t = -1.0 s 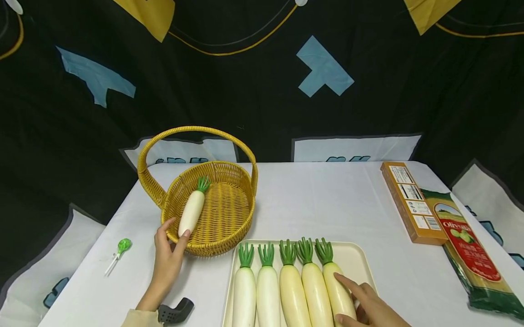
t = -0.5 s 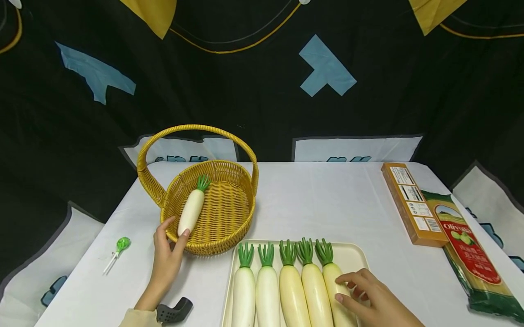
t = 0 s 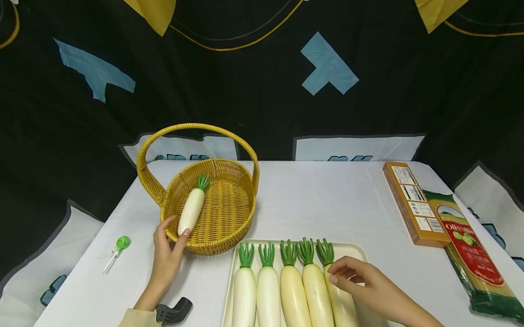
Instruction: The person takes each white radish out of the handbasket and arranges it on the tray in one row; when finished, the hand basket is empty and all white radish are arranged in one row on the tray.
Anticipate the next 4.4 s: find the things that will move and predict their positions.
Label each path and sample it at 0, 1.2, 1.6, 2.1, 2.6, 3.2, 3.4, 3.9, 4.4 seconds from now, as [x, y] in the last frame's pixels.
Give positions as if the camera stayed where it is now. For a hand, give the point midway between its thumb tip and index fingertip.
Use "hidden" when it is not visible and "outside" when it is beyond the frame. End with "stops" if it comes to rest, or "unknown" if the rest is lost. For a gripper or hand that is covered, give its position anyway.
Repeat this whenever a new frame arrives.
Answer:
white radish with green top: [192, 209] [192, 209] [192, 209] [192, 209] [191, 209] [191, 209] [191, 210] [190, 210] [195, 196]
right hand: [323, 273] [205, 195] [200, 197] [186, 207] [186, 208] [184, 203] [181, 206] [179, 205] [188, 188]

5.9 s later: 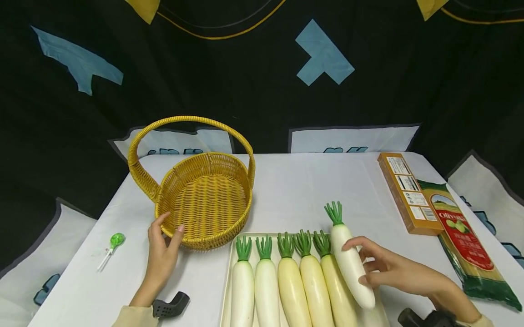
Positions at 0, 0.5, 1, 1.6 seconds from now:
white radish with green top: [351, 263] [362, 287] [360, 288] [358, 288]
right hand: [344, 260] [357, 291] [351, 300] [351, 290]

